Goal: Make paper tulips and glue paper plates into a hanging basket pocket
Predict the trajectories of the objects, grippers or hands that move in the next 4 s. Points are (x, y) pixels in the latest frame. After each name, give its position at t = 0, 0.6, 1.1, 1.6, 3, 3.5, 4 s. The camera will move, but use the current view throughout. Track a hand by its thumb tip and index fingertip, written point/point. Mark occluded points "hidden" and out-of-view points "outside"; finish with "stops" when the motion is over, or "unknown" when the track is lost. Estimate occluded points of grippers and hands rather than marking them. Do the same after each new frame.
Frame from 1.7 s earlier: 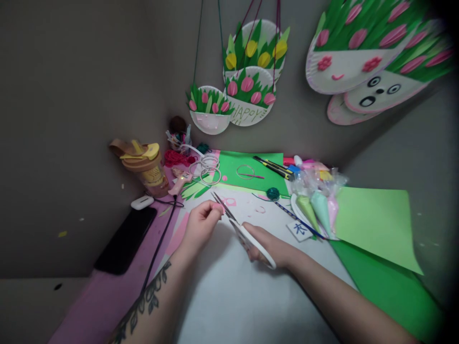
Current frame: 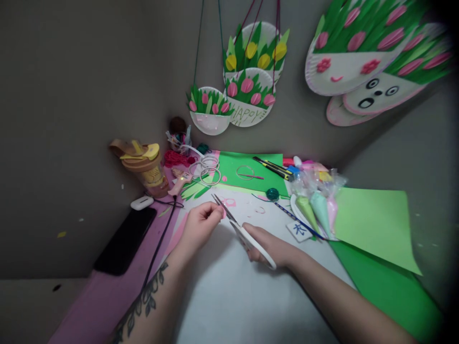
white-handled scissors: (240, 229) (242, 229) (243, 229) (241, 229) (248, 213) (261, 205) (238, 227)
small folded pink paper piece: (219, 210) (220, 211) (221, 212) (221, 212) (224, 212) (242, 225) (216, 207)
left hand: (222, 209)/(220, 220) (224, 208)/(221, 219) (224, 210)/(223, 220) (224, 211)/(222, 220) (230, 213)/(225, 218) (243, 226)/(241, 230) (215, 207)/(217, 211)
right hand: (254, 256)/(248, 244) (256, 254)/(251, 243) (256, 253)/(252, 242) (255, 254)/(250, 243) (245, 236)/(248, 229) (241, 222)/(255, 216) (233, 251)/(240, 246)

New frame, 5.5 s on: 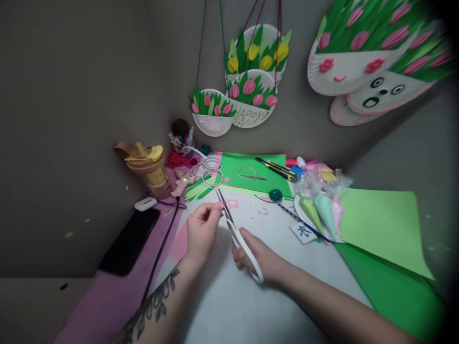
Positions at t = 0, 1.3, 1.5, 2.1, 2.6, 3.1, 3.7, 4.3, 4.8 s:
white-handled scissors: (236, 232) (238, 234) (238, 233) (238, 234) (239, 234) (239, 234) (240, 231) (240, 233) (244, 222)
right hand: (231, 255)/(239, 250) (237, 259)/(243, 252) (237, 259)/(243, 252) (234, 260)/(242, 252) (237, 261)/(243, 254) (240, 260)/(244, 252) (240, 255)/(245, 247) (247, 260)/(246, 250) (241, 247)/(245, 239)

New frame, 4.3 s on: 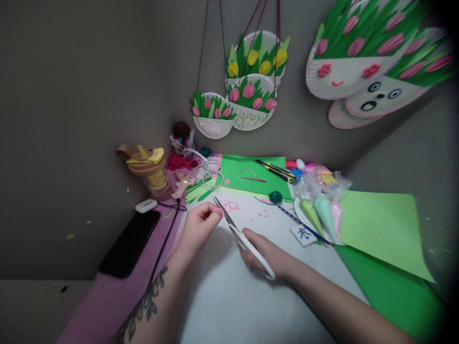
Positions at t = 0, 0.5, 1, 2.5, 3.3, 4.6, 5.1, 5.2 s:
white-handled scissors: (240, 235) (244, 224) (242, 226) (241, 226) (241, 226) (239, 231) stops
left hand: (220, 211)/(219, 218) (223, 210)/(221, 214) (227, 207)/(219, 206) (223, 207)/(218, 210) (224, 207)/(220, 204) (221, 205)/(218, 208) stops
right hand: (247, 262)/(246, 252) (242, 249)/(245, 242) (242, 249)/(246, 242) (242, 250)/(247, 242) (241, 248)/(248, 241) (238, 258)/(244, 247) (240, 258)/(241, 249) (241, 258)/(241, 249)

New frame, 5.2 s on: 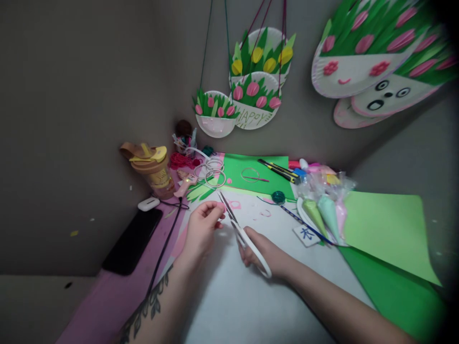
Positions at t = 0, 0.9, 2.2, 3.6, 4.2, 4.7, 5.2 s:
white-handled scissors: (240, 231) (241, 232) (243, 234) (250, 217) (248, 222) (242, 227) (240, 229)
left hand: (227, 205)/(222, 209) (227, 206)/(224, 211) (226, 209)/(223, 215) (216, 199)/(214, 199) (220, 200)/(217, 203) (224, 203)/(221, 210) (227, 206)/(224, 211)
right hand: (244, 257)/(243, 248) (246, 259)/(246, 250) (248, 258)/(251, 250) (251, 244)/(251, 236) (248, 247)/(253, 239) (248, 252)/(249, 243) (247, 255)/(246, 245)

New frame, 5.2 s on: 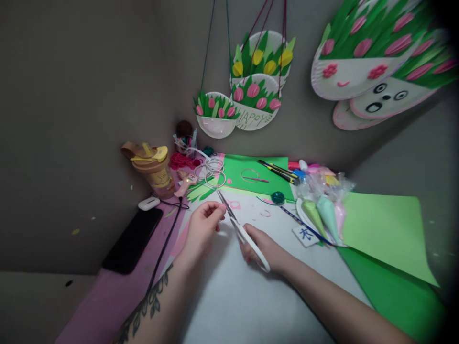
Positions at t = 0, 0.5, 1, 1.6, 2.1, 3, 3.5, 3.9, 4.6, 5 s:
white-handled scissors: (240, 228) (253, 214) (266, 220) (274, 220) stops
small folded pink paper piece: (222, 208) (224, 206) (237, 215) (244, 221) (245, 219) (246, 224) stops
left hand: (227, 206)/(224, 211) (228, 209)/(227, 208) (241, 218)/(236, 215) (249, 222)/(237, 218) (246, 221)/(238, 220) (238, 225)/(239, 225) (243, 221)/(239, 222) stops
right hand: (246, 254)/(246, 245) (248, 231)/(255, 230) (275, 233)/(281, 228) (258, 227)/(256, 226) (246, 220)/(250, 225) (250, 223)/(246, 223) stops

